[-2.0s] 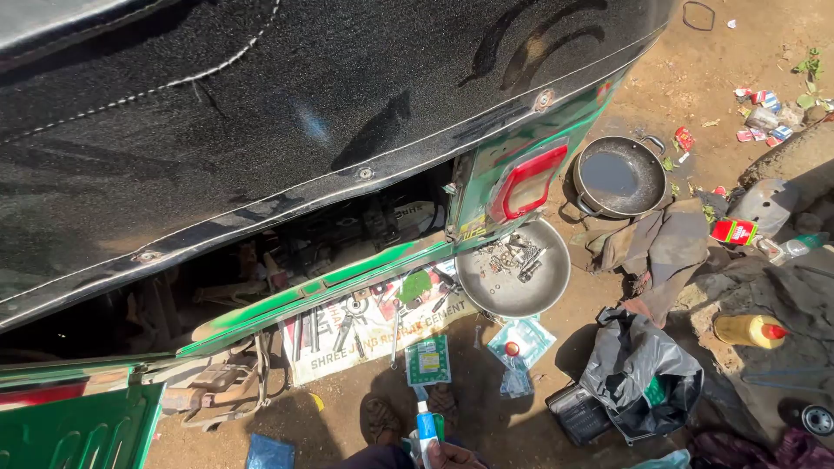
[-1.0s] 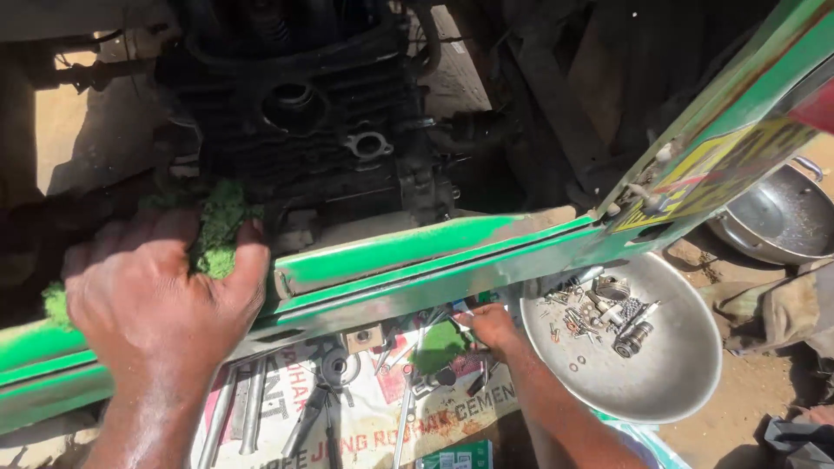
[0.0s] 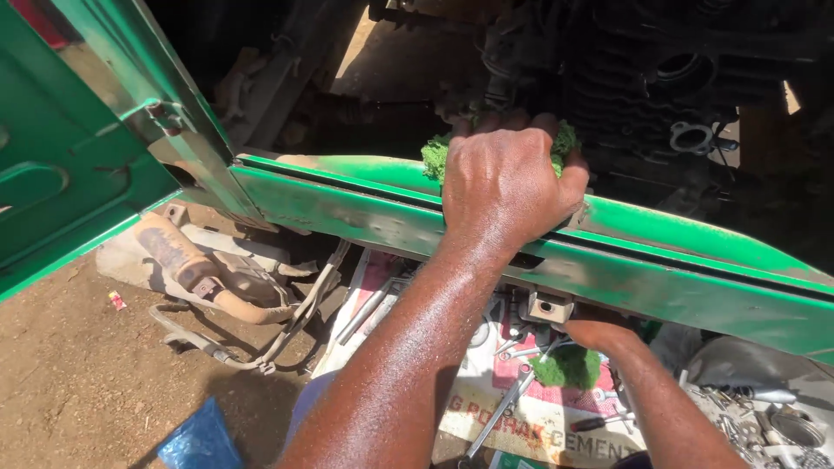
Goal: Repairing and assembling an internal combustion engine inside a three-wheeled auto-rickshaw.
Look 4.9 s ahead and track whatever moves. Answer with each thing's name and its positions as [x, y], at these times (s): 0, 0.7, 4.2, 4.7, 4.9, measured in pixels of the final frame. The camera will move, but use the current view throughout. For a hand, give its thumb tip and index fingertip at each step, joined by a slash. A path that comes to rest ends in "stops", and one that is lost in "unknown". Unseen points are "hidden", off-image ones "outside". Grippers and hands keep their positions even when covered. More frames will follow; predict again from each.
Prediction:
green cleaning rag: [502, 150] [480, 154] hidden hidden [561, 36]
silver cylindrical metal sleeve: [774, 396] [774, 396] hidden [664, 368] [758, 414]
left hand: [570, 161]/[534, 164] [556, 167]/[514, 173] unknown
right hand: [553, 326]/[558, 320] [492, 400]/[515, 409] [689, 376]/[708, 374] [654, 366]/[665, 376] [771, 431]/[774, 428]

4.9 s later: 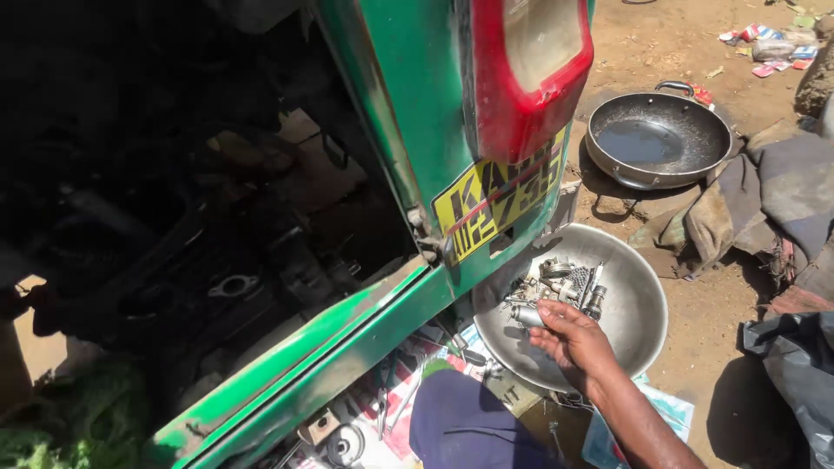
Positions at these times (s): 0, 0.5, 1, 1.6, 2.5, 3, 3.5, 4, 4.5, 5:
blue and white sealant tube: hidden [437, 407] [437, 407] [437, 407] [437, 407] [437, 407] hidden hidden hidden outside
green cleaning rag: [72, 423] outside outside outside outside outside outside [496, 436] [471, 391] [440, 412]
silver cylindrical metal sleeve: [529, 315] hidden hidden outside outside outside outside outside hidden hidden
left hand: [185, 407]/[143, 409] outside outside outside outside outside outside outside outside outside
right hand: [543, 315]/[546, 306] outside outside outside outside outside outside [507, 387]/[485, 375] [450, 340]/[445, 320] outside/[512, 467]

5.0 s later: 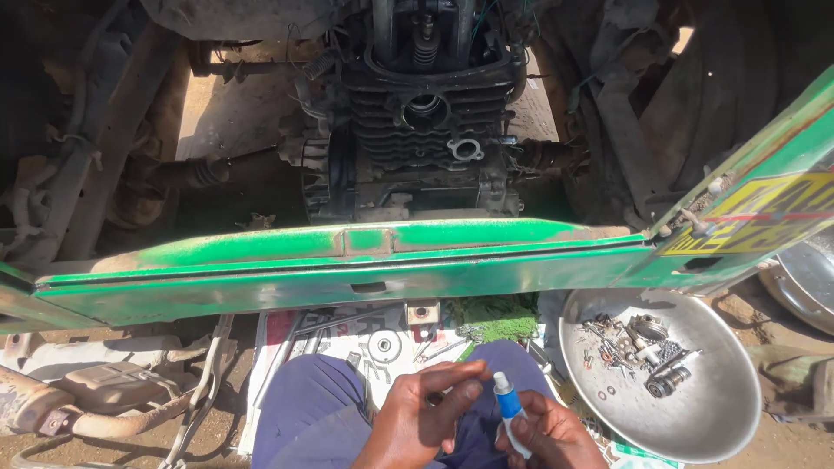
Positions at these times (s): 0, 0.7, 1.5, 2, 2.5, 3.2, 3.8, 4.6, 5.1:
blue and white sealant tube: [511, 410] [441, 385] [427, 396] [465, 344] [479, 355] [444, 393] [440, 400] stops
left hand: [475, 388]/[483, 377] [412, 373]/[408, 361] [412, 369]/[412, 364] [459, 420]/[449, 392] outside/[391, 417] [384, 424]/[376, 364] [385, 429]/[372, 394] [389, 422]/[382, 383] [390, 418]/[381, 388]
right hand: [516, 414]/[510, 402] [449, 399]/[439, 382] [434, 409]/[427, 386] [462, 381]/[444, 371] [469, 373]/[455, 362] [452, 404]/[440, 403] [452, 415]/[448, 404] [442, 420]/[445, 409] [440, 417]/[446, 408]

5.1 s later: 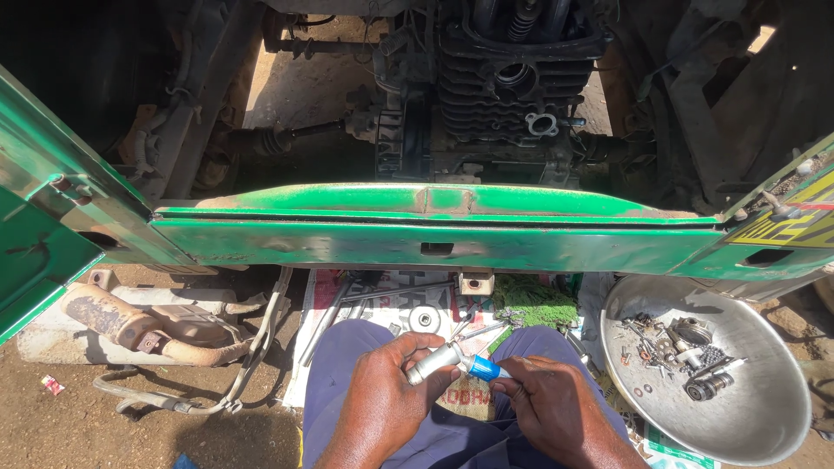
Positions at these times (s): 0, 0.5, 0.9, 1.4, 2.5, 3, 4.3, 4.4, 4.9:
left hand: [455, 376]/[444, 349] [454, 381]/[447, 352] [448, 372]/[449, 353] [437, 363]/[443, 353] [431, 359]/[438, 352] [437, 361]/[445, 362] [413, 338]/[451, 371] [413, 338]/[451, 373] [406, 335]/[438, 375]
right hand: [497, 383]/[501, 376] [498, 376]/[501, 368] [496, 377]/[499, 369] [502, 376]/[502, 368] [499, 375]/[502, 370] [497, 379]/[496, 369] [492, 373]/[485, 365] [490, 373]/[483, 365] [493, 366]/[482, 359]

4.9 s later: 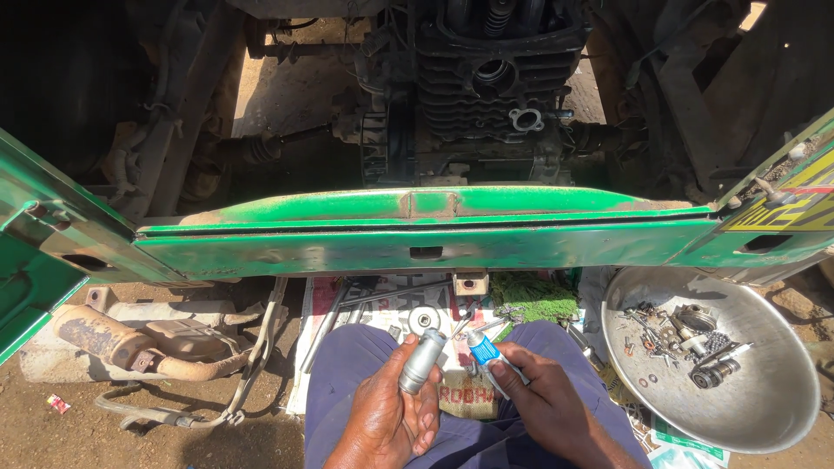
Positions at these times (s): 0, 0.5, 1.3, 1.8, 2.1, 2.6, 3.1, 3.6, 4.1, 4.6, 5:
blue and white sealant tube: [486, 353] [440, 393] [436, 385] [427, 404] [428, 401] [430, 403] [422, 397] [415, 392] [415, 387] [409, 385] [406, 384]
silver cylindrical metal sleeve: [422, 361] [437, 344] [438, 335] [453, 357] [452, 357] [454, 355] [448, 346] [452, 347] [450, 348] stops
small white tube cap: hidden hidden hidden [547, 382] [546, 383] [543, 384] [554, 375] [543, 376] [531, 378] [527, 375] [543, 370]
left hand: [403, 338]/[437, 377] [405, 330]/[449, 358] [421, 326]/[446, 340] [447, 354]/[449, 346] [450, 360]/[447, 344] [456, 360]/[452, 339] [444, 354]/[442, 334] [434, 343]/[440, 339] [430, 330]/[442, 352] [420, 325]/[436, 351] [418, 327]/[427, 356]
right hand: [493, 366]/[482, 359] [446, 411]/[450, 421] [460, 430]/[449, 365] [517, 392]/[489, 305] [521, 415]/[487, 322] [514, 394]/[487, 310] [518, 390]/[491, 331] [509, 390]/[480, 314] [501, 392]/[466, 313] [500, 382]/[474, 303] [512, 386]/[480, 327]

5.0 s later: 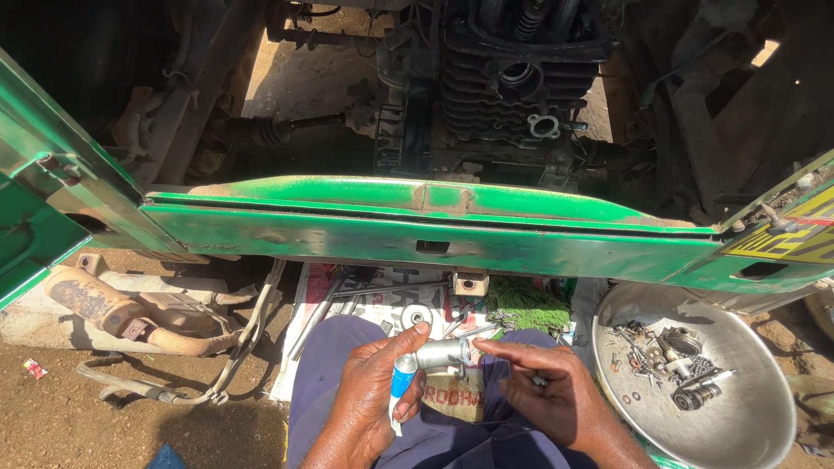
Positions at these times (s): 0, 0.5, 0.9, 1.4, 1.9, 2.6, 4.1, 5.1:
blue and white sealant tube: [401, 383] [403, 384] [402, 379] [400, 384] [420, 396] [428, 404] [432, 396] [426, 396]
silver cylindrical metal sleeve: [443, 353] [446, 356] [443, 354] [443, 338] [463, 331] [471, 345] [453, 342] [448, 341]
small white tube cap: [538, 380] [544, 383] [534, 398] [523, 416] [507, 410] [527, 383] hidden hidden
left hand: [419, 327]/[425, 357] [420, 326]/[423, 358] [417, 326]/[426, 356] [412, 319]/[432, 350] [434, 331]/[461, 342] [456, 348]/[465, 330] [451, 362]/[454, 333] [451, 363]/[450, 331]
right hand: [505, 394]/[479, 333] [508, 394]/[479, 334] [503, 393]/[471, 331] [493, 418]/[498, 328] [476, 413]/[499, 313] [497, 390]/[501, 290] [510, 423]/[486, 321] [513, 398]/[489, 311]

